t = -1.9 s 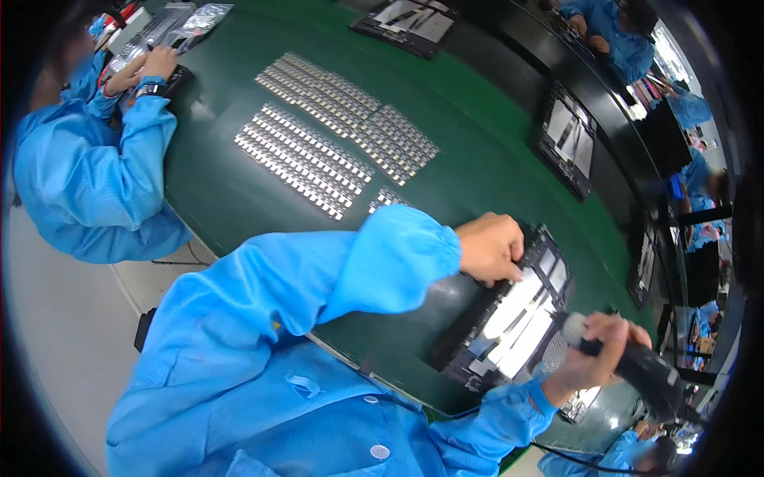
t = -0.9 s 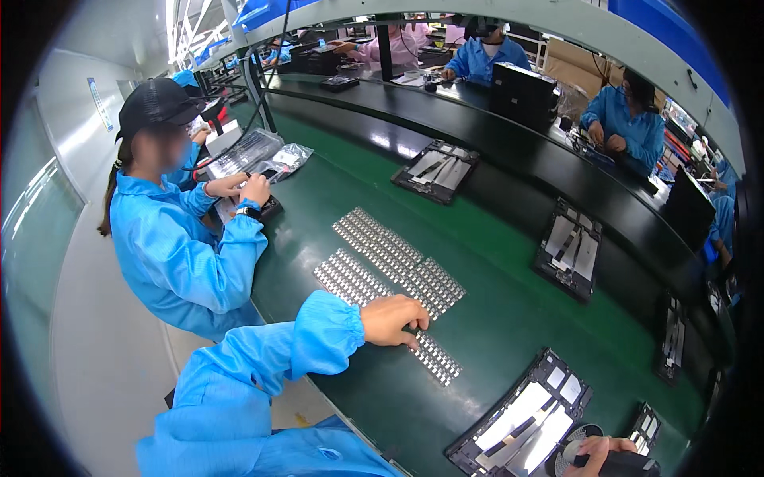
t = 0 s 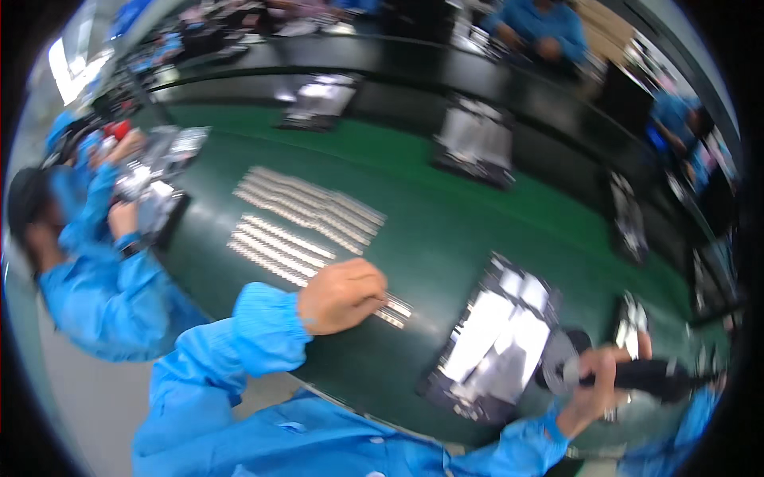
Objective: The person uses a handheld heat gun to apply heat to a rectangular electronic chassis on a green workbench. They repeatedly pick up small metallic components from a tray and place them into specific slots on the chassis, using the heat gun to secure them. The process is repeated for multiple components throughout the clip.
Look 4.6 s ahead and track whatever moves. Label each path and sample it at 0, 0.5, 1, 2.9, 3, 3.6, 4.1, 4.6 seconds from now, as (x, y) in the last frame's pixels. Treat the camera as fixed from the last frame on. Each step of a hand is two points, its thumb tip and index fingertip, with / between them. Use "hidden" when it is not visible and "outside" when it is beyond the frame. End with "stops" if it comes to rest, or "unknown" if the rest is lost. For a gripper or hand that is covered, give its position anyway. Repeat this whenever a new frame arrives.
black electric screwdriver (heat-gun-like tool): (633, 374) (634, 373) (631, 366) (562, 277) (563, 278) (558, 283) (562, 278) (555, 283)
left hand: (381, 302)/(379, 298) (434, 315)/(434, 309) (434, 306)/(439, 296) (448, 303)/(455, 295) (457, 310)/(463, 301) (460, 312)/(464, 303) (450, 311)/(455, 296) (461, 312)/(462, 304)
right hand: (609, 357)/(644, 330) (616, 349)/(632, 346) (608, 341)/(626, 343) (508, 259)/(542, 250) (504, 261)/(539, 250) (494, 266)/(527, 254) (501, 263)/(536, 250) (494, 268)/(530, 254)

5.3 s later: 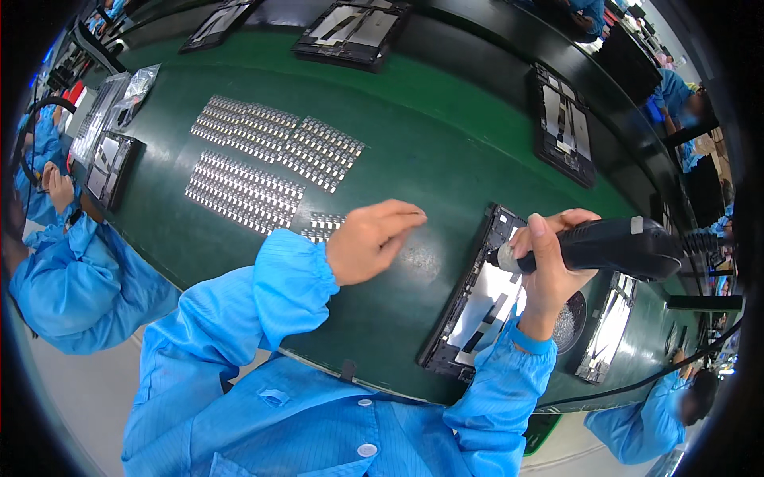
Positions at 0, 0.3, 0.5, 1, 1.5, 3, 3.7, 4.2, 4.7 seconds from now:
black electric screwdriver (heat-gun-like tool): (597, 246) (590, 242) (590, 241) (590, 242) (580, 237) (558, 278) (633, 323) (642, 320) (624, 337)
black tablet chassis with silver panels: (481, 295) (481, 295) (481, 295) (481, 295) (481, 290) (398, 35) stops
black tablet chassis with silver panels: (352, 31) (352, 31) (352, 31) (352, 31) (352, 31) (316, 11) (508, 286) (481, 288) (487, 288)
left hand: (406, 234)/(420, 222) (400, 237)/(423, 229) (407, 252)/(430, 243) (418, 286)/(440, 275) (435, 382)/(461, 363) (258, 36)/(271, 19) (400, 323)/(427, 302) (430, 372)/(447, 349) (447, 359)/(464, 361)
right hand: (533, 218)/(568, 210) (526, 215)/(561, 207) (527, 216)/(562, 207) (523, 217)/(557, 211) (514, 215)/(539, 208) (505, 269)/(532, 249) (603, 292)/(627, 290) (612, 287)/(637, 285) (600, 309)/(620, 309)

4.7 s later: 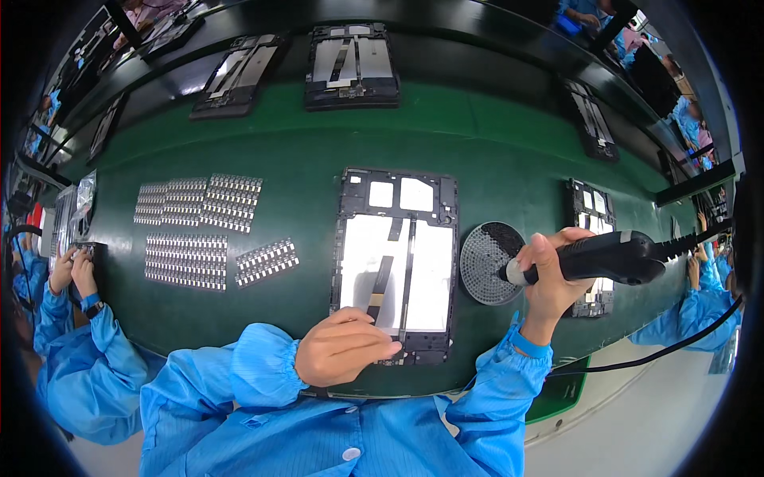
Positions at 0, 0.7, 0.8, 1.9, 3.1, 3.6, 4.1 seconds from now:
black electric screwdriver (heat-gun-like tool): (589, 259) (593, 274) (590, 274) (399, 172) (593, 258) (574, 261) (583, 269)
short strip of small metal clips: (266, 262) (266, 262) (266, 262) (266, 262) (270, 259) (274, 263) (280, 272)
left hand: (377, 351)/(389, 349) (340, 312)/(339, 301) (319, 279)/(317, 272) (353, 235)/(346, 233) (246, 276)/(236, 255) (250, 286)/(241, 258) (249, 283)/(243, 266)
right hand: (536, 237)/(568, 227) (551, 250)/(578, 236) (546, 250)/(574, 230) (320, 190)/(357, 151) (517, 244)/(567, 199) (508, 246)/(545, 235) (519, 246)/(555, 235)

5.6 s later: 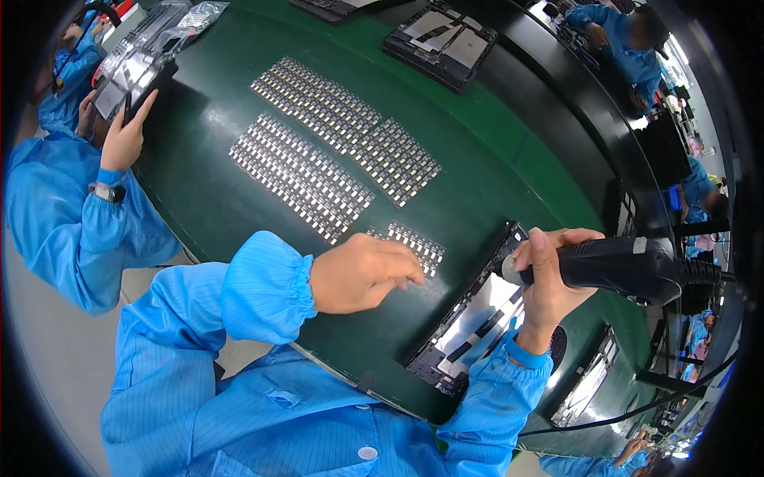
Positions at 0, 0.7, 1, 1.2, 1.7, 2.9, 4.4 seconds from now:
black electric screwdriver (heat-gun-like tool): (600, 265) (608, 359) (581, 356) (570, 352) (546, 296) (603, 404) (624, 365)
black tablet chassis with silver panels: (475, 312) (541, 229) (566, 124) stops
black tablet chassis with silver panels: (439, 44) (439, 44) (439, 44) (439, 44) (409, 0) (476, 306) (490, 303)
left hand: (396, 283)/(418, 280) (484, 276)/(501, 266) (487, 128)/(496, 121) (404, 49)/(407, 42) (342, 7)/outside (408, 375)/(437, 351) (493, 265)/(493, 257)
right hand: (534, 232)/(570, 230) (571, 319)/(602, 325) (545, 322)/(571, 324) (530, 317)/(558, 320) (520, 292)/(537, 290) (590, 373)/(605, 378) (595, 325)/(624, 325)

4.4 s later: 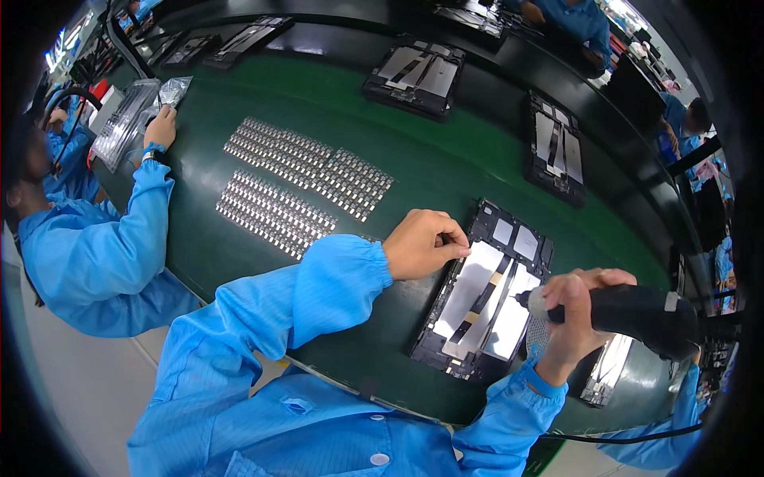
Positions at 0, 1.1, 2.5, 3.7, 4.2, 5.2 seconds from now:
black electric screwdriver (heat-gun-like tool): (621, 312) (566, 231) (625, 359) (633, 349) (582, 231) (558, 208)
short strip of small metal clips: hidden hidden (390, 278) (378, 242) stops
left hand: (464, 253)/(463, 247) (468, 249)/(463, 248) (367, 272)/(365, 249) (400, 289)/(406, 284) (414, 274)/(416, 267) (411, 274)/(427, 263)
right hand: (570, 278)/(608, 269) (499, 210)/(536, 198) (599, 331)/(619, 331) (597, 315)/(622, 315) (515, 209)/(548, 199) (488, 195)/(522, 186)

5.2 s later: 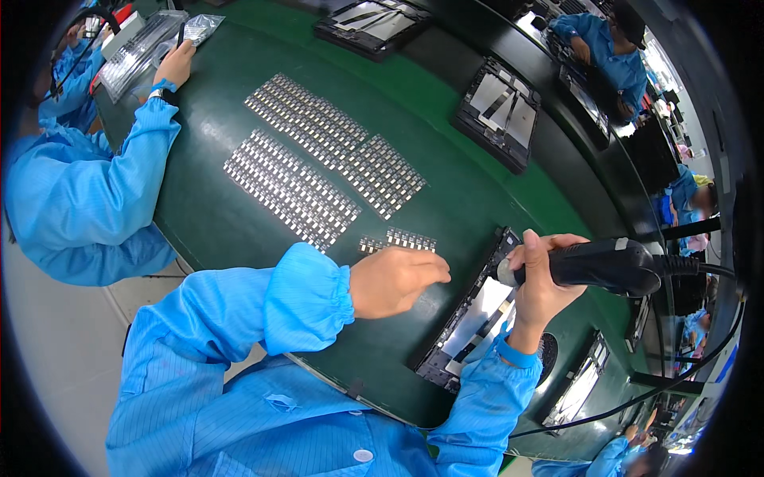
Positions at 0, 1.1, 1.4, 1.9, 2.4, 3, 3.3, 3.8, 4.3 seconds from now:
black electric screwdriver (heat-gun-like tool): (585, 265) (563, 360) (559, 350) (556, 345) (571, 350) (608, 395) (599, 401) (602, 383) (598, 378)
black tablet chassis with silver panels: (475, 312) (484, 96) (484, 79) (533, 195) (468, 308) (481, 311) (481, 310) (486, 315) (491, 317)
left hand: (425, 285)/(445, 278) (453, 118)/(462, 107) (443, 86)/(460, 73) (493, 177)/(513, 163) (393, 356)/(423, 341) (412, 363)/(454, 323) (462, 296)/(483, 259) (461, 312)/(472, 314) (467, 313)/(474, 310)
right hand: (527, 233)/(559, 233) (521, 329)/(549, 331) (518, 325)/(543, 326) (523, 323)/(545, 322) (549, 325)/(560, 324) (581, 360)/(608, 353) (590, 371)/(601, 376) (588, 351)/(600, 356) (582, 346)/(597, 351)

